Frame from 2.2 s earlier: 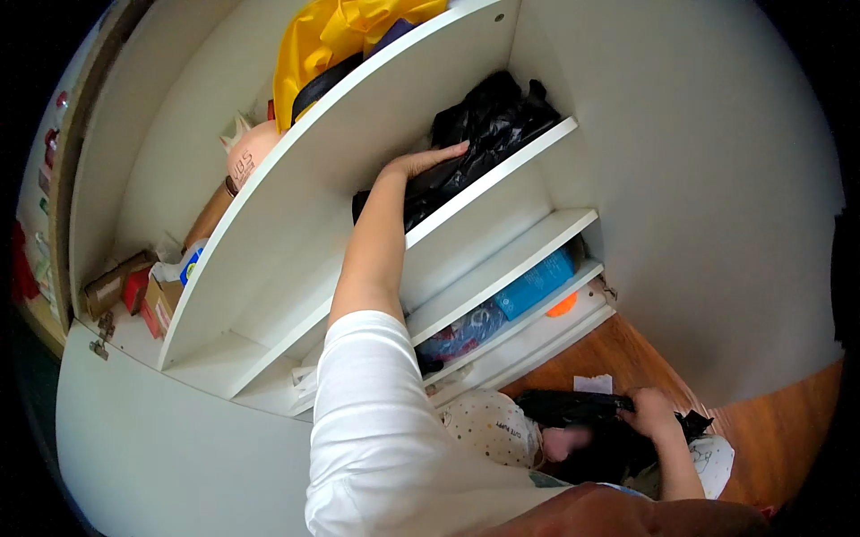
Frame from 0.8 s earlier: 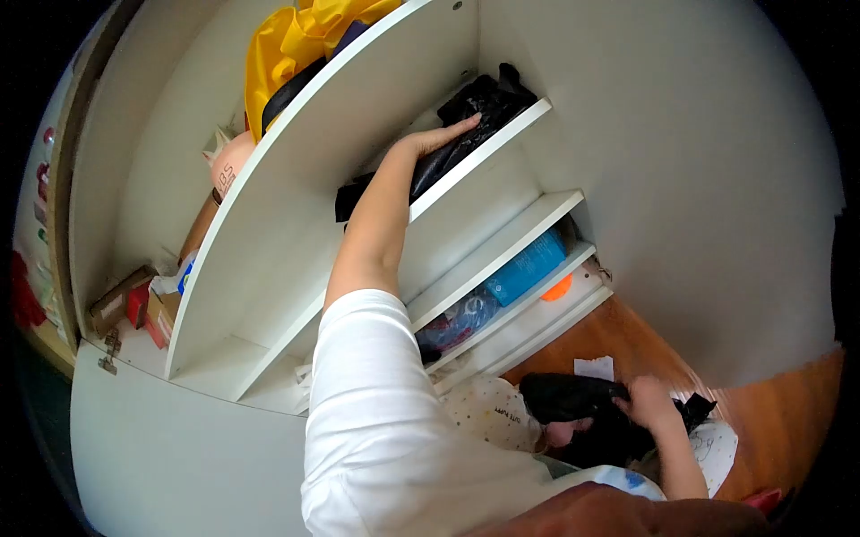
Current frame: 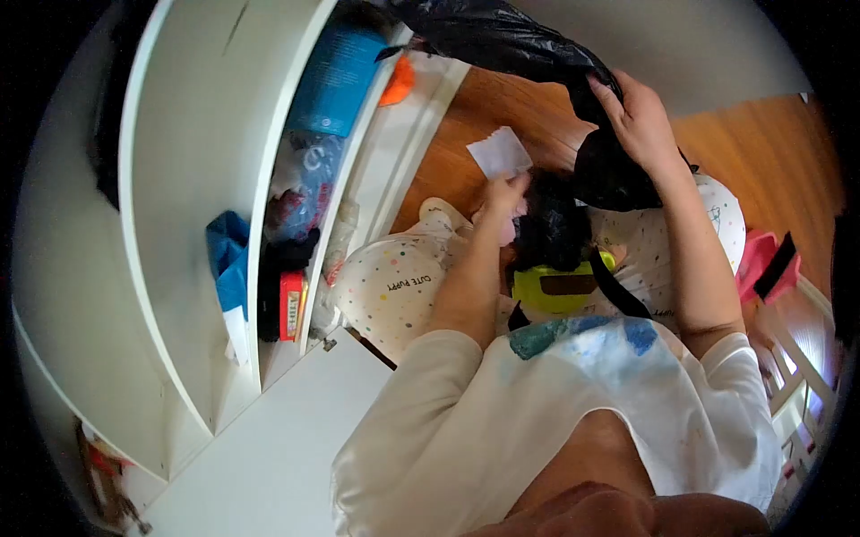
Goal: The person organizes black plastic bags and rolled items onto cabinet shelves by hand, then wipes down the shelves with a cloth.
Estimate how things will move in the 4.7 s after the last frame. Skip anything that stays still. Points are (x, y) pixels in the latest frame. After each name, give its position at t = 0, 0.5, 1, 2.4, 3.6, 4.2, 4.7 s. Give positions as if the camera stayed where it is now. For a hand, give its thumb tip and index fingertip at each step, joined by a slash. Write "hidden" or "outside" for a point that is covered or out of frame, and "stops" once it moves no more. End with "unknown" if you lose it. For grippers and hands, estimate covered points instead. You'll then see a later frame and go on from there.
large black plastic bag: (544, 56) (544, 83) (591, 104) (610, 217) (595, 197) (579, 158) (556, 21)
crumpled black plastic bag: (548, 222) (568, 225) (509, 142) (626, 258) (540, 282) (588, 306) (689, 371)
left hand: (527, 176)/(515, 178) (573, 221)/(561, 214) (434, 127)/(455, 110) (455, 179)/(463, 162) (296, 190)/(309, 153) (352, 273)/(380, 203) (500, 232)/(471, 171)
right hand: (596, 84)/(603, 80) (593, 102)/(602, 95) (594, 95)/(605, 55) (601, 147)/(604, 145) (596, 181)/(605, 126) (586, 94)/(579, 79) (629, 102)/(613, 69)

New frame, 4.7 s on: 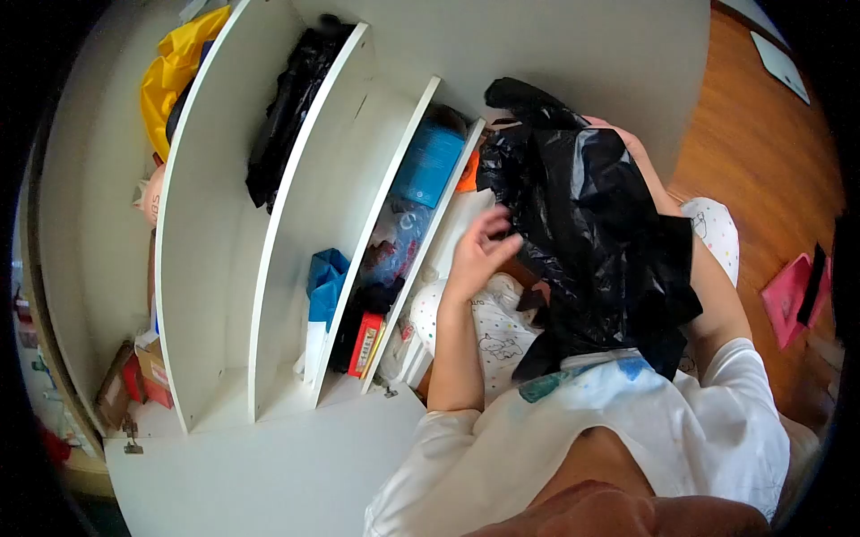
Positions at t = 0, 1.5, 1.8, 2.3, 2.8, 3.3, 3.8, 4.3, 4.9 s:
large black plastic bag: (537, 107) (554, 126) (546, 146) (585, 108) (584, 131) (590, 182) (591, 236) (490, 245) (525, 242)
crumpled black plastic bag: (598, 242) (560, 240) (540, 252) (456, 241) (489, 237) (475, 230) (442, 224) hidden hidden
left hand: (521, 246)/(505, 210) (446, 247)/(469, 228) (424, 251)/(429, 226) (362, 256)/(342, 248) (462, 207)/(446, 195) (409, 217)/(399, 213) (582, 248)/(567, 224) (518, 222)/(524, 202) (491, 191)/(507, 187)
right hand: (592, 147)/(578, 128) (606, 158)/(595, 139) (601, 163)/(594, 153) (623, 122)/(625, 94) (621, 135)/(604, 142) (605, 147)/(588, 155) (587, 170)/(563, 171) (544, 236)/(560, 189) (552, 240)/(543, 167)

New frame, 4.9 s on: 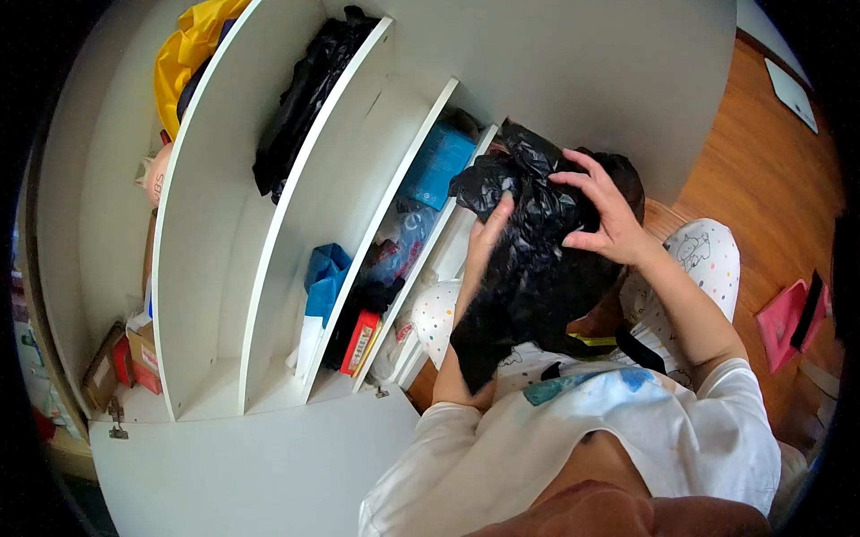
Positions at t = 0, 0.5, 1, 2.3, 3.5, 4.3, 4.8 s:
large black plastic bag: (537, 248) (550, 209) (563, 225) (574, 222) (550, 240) (562, 206) (564, 203)
left hand: (508, 196)/(521, 193) (561, 261)/(547, 202) (596, 263)/(508, 194) (451, 193)/(434, 173) (513, 215)/(496, 188) (509, 220)/(532, 204) (519, 215)/(534, 213)
right hand: (564, 248)/(560, 176) (566, 220)/(564, 186) (572, 205)/(573, 195) (620, 183)/(608, 186) (581, 199)/(585, 188) (607, 175)/(596, 183) (613, 162)/(599, 168)

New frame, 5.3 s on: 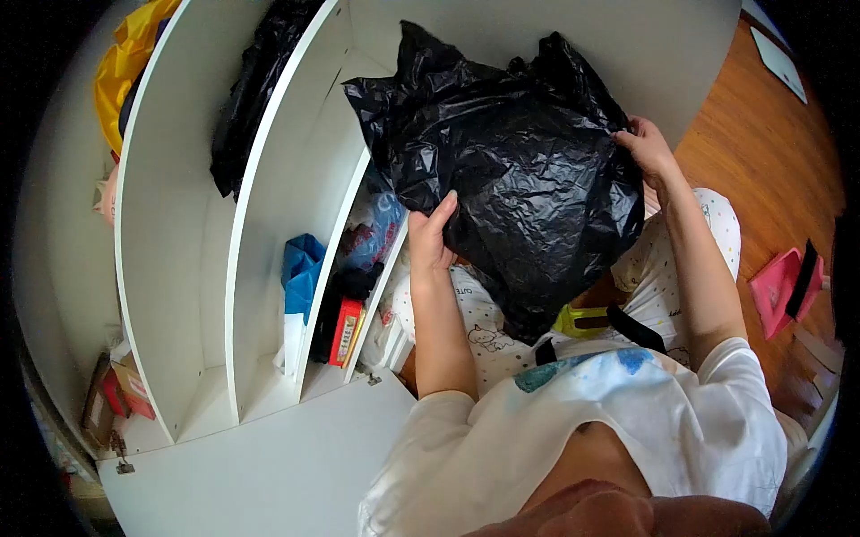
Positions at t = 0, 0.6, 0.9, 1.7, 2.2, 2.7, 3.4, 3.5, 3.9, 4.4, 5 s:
large black plastic bag: (524, 181) (547, 252) (534, 291) (547, 303) (542, 187) (511, 163) (222, 140) (192, 121) (277, 61) (281, 46) (274, 56)
left hand: (457, 197)/(446, 177) (542, 258)/(514, 186) (527, 203)/(499, 155) (545, 264)/(570, 254) (419, 200)/(460, 175) (474, 190)/(435, 179) (188, 207)/(166, 205) (174, 165)/(143, 155) (253, 79)/(245, 86) (250, 70)/(239, 84) (294, 51)/(288, 42)
right hand: (611, 135)/(604, 123) (560, 223)/(556, 230) (528, 309)/(517, 303) (571, 266)/(552, 248) (605, 136)/(597, 128) (569, 167)/(570, 133) (296, 86)/(287, 99) (351, 104)/(344, 115) (474, 153)/(473, 158) (484, 170)/(484, 171) (497, 162)/(501, 163)

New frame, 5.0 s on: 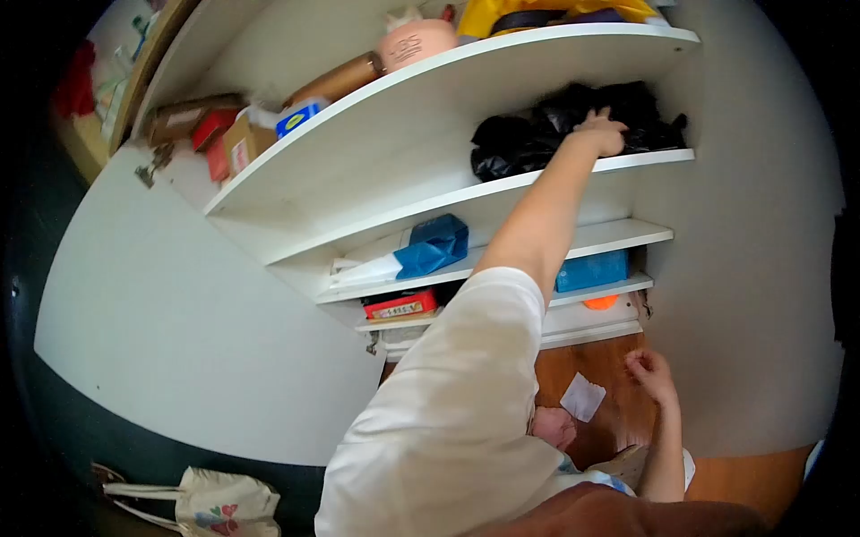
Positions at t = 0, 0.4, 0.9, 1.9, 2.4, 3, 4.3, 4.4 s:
blue and white folded bag: (403, 255) (403, 255) (379, 258) (405, 267) (447, 284) (424, 301) (260, 77) (283, 79)
left hand: (624, 144)/(625, 128) (532, 284)/(532, 268) (439, 261)/(419, 234) (458, 301)/(460, 287) (499, 343)/(495, 327) (467, 361)/(461, 316) (261, 87)/(260, 60) (291, 81)/(293, 54)
right hand: (629, 359)/(629, 361) (640, 370)/(640, 372) (595, 417)/(595, 418) (593, 334)/(586, 337) (555, 299)/(570, 286) (552, 314)/(551, 304) (561, 321)/(548, 327) (568, 324)/(556, 328)

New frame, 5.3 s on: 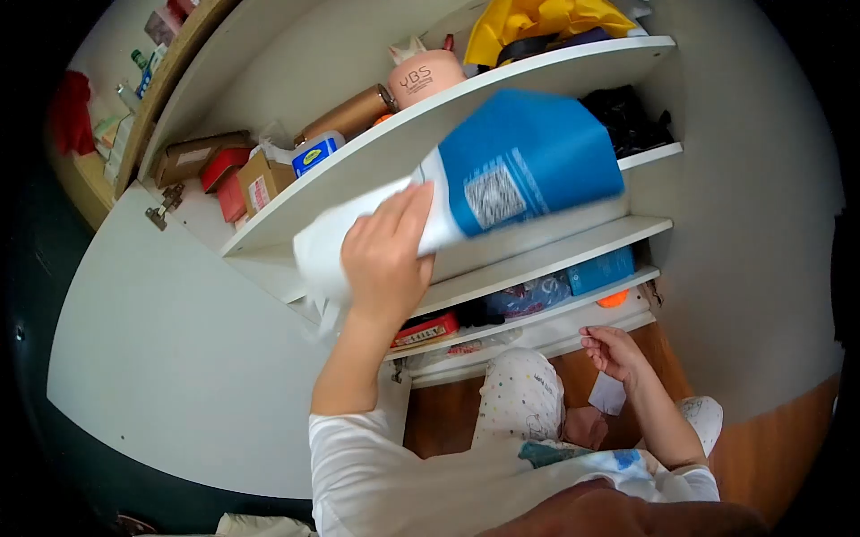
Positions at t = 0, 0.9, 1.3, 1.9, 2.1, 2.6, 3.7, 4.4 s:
blue and white folded bag: (450, 199) (355, 234) (367, 235) (367, 231) (369, 230) (372, 223) stops
left hand: (417, 242)/(429, 191) (355, 238)/(359, 215) (358, 249)/(364, 235) (341, 254)/(325, 247) (347, 256)/(331, 252) (356, 333)/(355, 334) (571, 356)/(577, 345) (562, 359)/(564, 352)
right hand: (594, 326)/(583, 331) (599, 345)/(591, 349) (597, 353)/(590, 357) (610, 366)/(604, 369) (611, 371)/(605, 375) (607, 388)/(603, 392) (587, 449)/(588, 447) (574, 425)/(577, 423)

